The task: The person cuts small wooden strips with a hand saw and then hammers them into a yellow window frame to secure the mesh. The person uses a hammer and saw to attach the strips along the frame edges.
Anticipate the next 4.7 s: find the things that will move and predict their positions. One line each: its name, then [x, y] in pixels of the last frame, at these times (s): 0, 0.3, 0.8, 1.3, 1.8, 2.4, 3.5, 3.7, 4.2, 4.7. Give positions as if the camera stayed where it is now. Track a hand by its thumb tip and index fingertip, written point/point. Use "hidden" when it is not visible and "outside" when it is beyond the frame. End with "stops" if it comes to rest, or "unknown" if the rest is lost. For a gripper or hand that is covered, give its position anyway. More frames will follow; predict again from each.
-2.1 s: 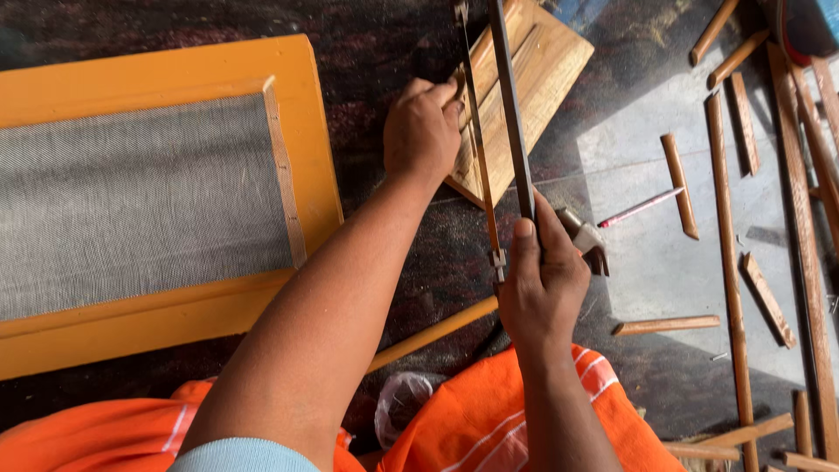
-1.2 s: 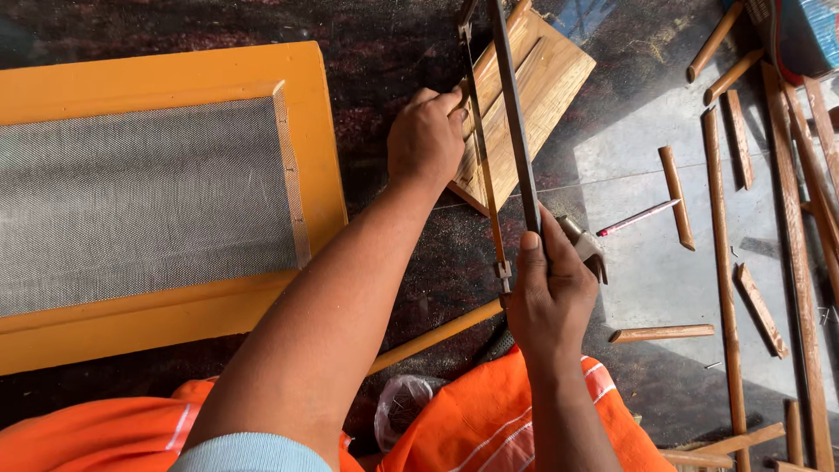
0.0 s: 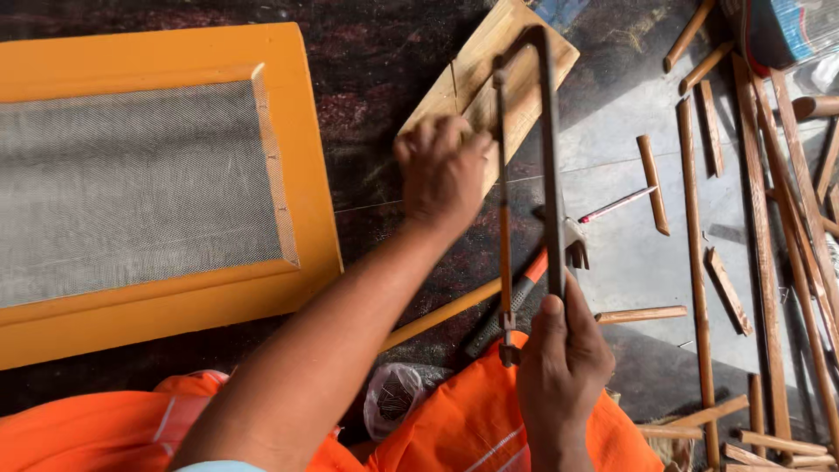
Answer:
hacksaw: [530, 197] [538, 189] [520, 154] [520, 157] [546, 164] [505, 163] [492, 153] [490, 153] [485, 163] [493, 155]
short wooden strip: [522, 105] [537, 96] [518, 75] [517, 78] [478, 87] [480, 83] [481, 79] [481, 78] [477, 85] [475, 75]
left hand: [479, 151]/[480, 138] [483, 150]/[483, 134] [476, 127]/[472, 115] [480, 133]/[472, 123] [444, 151]/[436, 138] [435, 149]/[436, 131] [442, 142]/[440, 124] stops
right hand: [551, 298]/[560, 266] [555, 282]/[558, 249] [535, 254]/[542, 220] [532, 253]/[537, 225] [562, 266]/[563, 233] [529, 261]/[531, 230] [520, 241]/[524, 213] [517, 237]/[526, 208] [508, 250]/[518, 221] [525, 245]/[524, 224]

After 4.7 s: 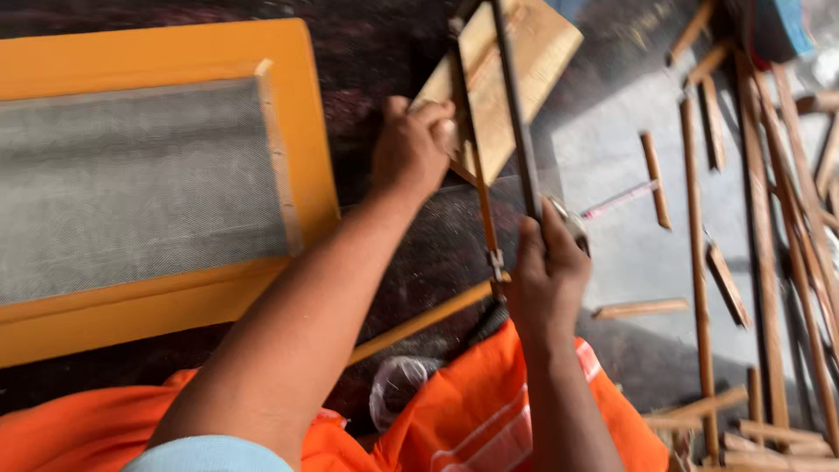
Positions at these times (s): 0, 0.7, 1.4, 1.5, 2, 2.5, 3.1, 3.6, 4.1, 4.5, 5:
hacksaw: [498, 142] [508, 133] [497, 156] [509, 128] [499, 120] [500, 121] [492, 157] [514, 149] [491, 143] [492, 150] [497, 164]
short wooden strip: [480, 60] [489, 51] [489, 64] [491, 37] [478, 39] [477, 37] [472, 57] [484, 75] [486, 73] [479, 77] [481, 86]
left hand: [448, 125]/[447, 110] [451, 111]/[451, 92] [448, 115]/[453, 97] [455, 101]/[455, 84] [442, 102]/[442, 80] [436, 100]/[438, 87] [432, 129]/[433, 111] [439, 145]/[440, 123] [439, 139]/[440, 123] [438, 138]/[441, 120] [441, 123]/[450, 102]
right hand: [529, 233]/[528, 212] [530, 228]/[533, 204] [526, 215]/[538, 186] [530, 218]/[526, 211] [530, 208]/[532, 182] [530, 198]/[536, 175] [518, 270]/[529, 223] [542, 241]/[547, 209] [517, 240]/[524, 212] [513, 242]/[524, 216] [532, 231]/[539, 199]

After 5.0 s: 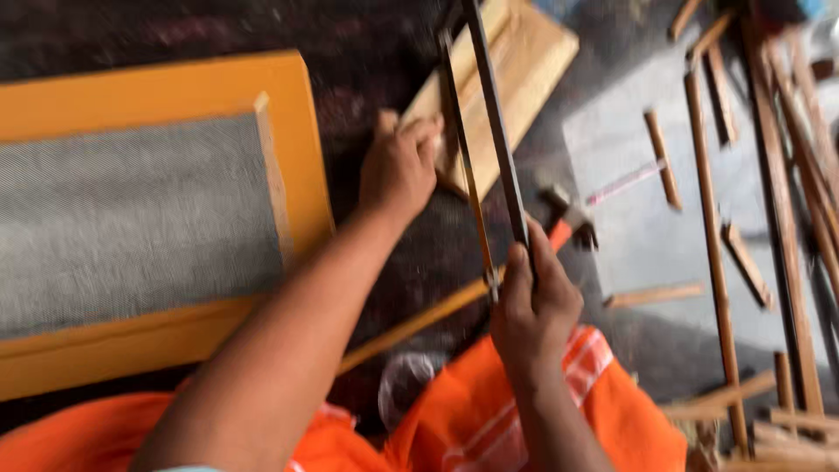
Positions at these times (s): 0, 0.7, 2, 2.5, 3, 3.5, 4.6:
hacksaw: [485, 151] [563, 120] [471, 75] [465, 68] [451, 106] [678, 160] [672, 214]
short wooden strip: [472, 76] [482, 56] [476, 26] [485, 28] [476, 50] [479, 26] [479, 26]
yellow wooden strip: [417, 323] [417, 323] [417, 323] [417, 323] [417, 323] [417, 323] [501, 302]
left hand: [435, 116]/[442, 95] [439, 123]/[437, 95] [430, 98]/[432, 77] [423, 100]/[428, 75] [417, 107]/[420, 87] [428, 102]/[428, 78] [411, 300]/[397, 279]
right hand: [523, 215]/[530, 184] [600, 227]/[597, 190] [492, 156]/[490, 138] [481, 144]/[489, 117] [472, 169]/[485, 129] [688, 291]/[674, 260] [704, 260]/[689, 230]

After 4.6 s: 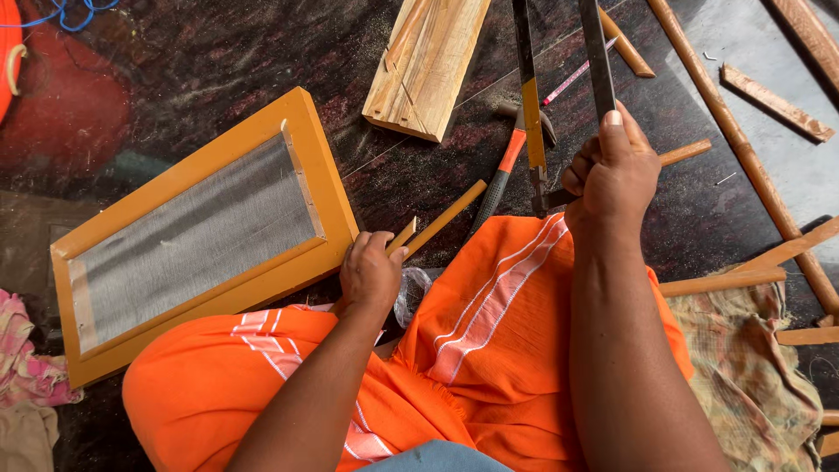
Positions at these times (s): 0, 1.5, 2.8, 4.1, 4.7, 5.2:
hacksaw: [564, 85] [531, 71] [522, 59] [516, 64] [512, 75] [511, 73]
yellow wooden strip: [439, 223] [401, 170] [368, 72] [382, 39] [377, 56] [364, 55]
yellow mitred wooden strip: [399, 240] hidden [369, 222] stops
left hand: [403, 249]/[388, 236] [388, 214]/[375, 211] [368, 129]/[359, 119] [371, 102]/[374, 87] [378, 140]/[375, 116] [381, 133]/[375, 103]
right hand: [612, 113]/[604, 91] [580, 100]/[568, 81] [572, 97]/[559, 76] [566, 96]/[553, 74] [568, 107]/[556, 86] [568, 106]/[563, 118]

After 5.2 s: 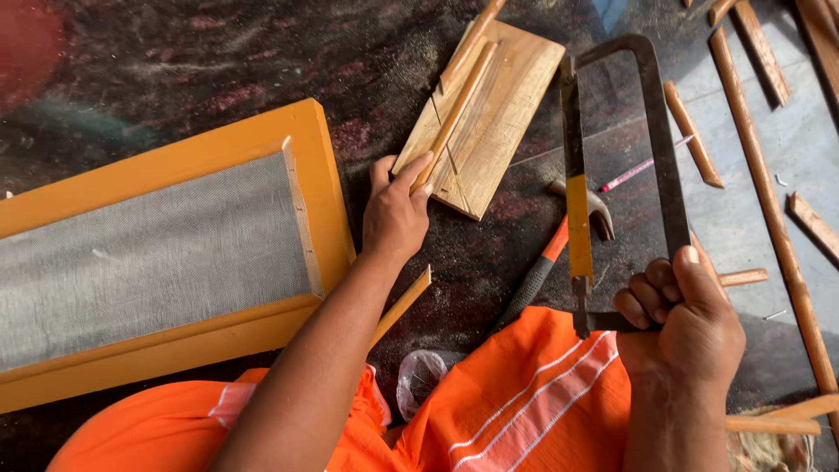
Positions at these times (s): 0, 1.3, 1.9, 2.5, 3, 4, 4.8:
hacksaw: [620, 184] [454, 146] [450, 146] [451, 149] [456, 150] [449, 144] [457, 154]
left hand: [425, 188]/[426, 153] [435, 174]/[430, 160] [437, 174]/[432, 162] [438, 176]/[433, 149] [448, 176]/[436, 148] stops
right hand: [685, 244]/[678, 258] [493, 230]/[501, 204] [477, 236]/[485, 206] [482, 238]/[488, 208] [487, 234]/[497, 208] [480, 225]/[487, 199] [492, 233]/[496, 210]

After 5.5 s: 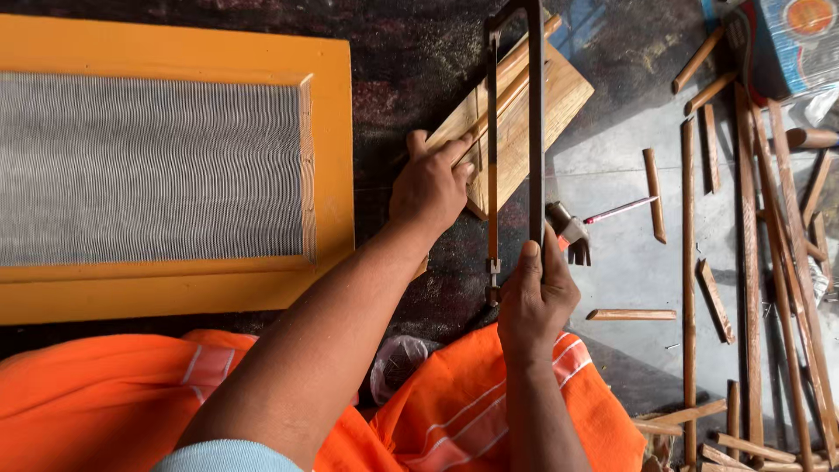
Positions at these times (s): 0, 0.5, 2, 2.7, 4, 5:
hacksaw: [516, 144] [505, 152] [513, 108] [503, 153] [502, 168] [500, 144]
yellow wooden strip: [501, 102] [500, 107] [508, 97] [501, 111] [491, 97] [489, 86]
left hand: [465, 168]/[462, 138] [465, 167]/[461, 139] [469, 165]/[468, 138] [471, 158]/[468, 134] [464, 147]/[462, 123] [467, 131]/[465, 102]
right hand: [530, 241]/[536, 217] [521, 245]/[527, 219] [526, 204]/[529, 179] [520, 233]/[521, 212] [523, 249]/[527, 217] [519, 222]/[531, 188]

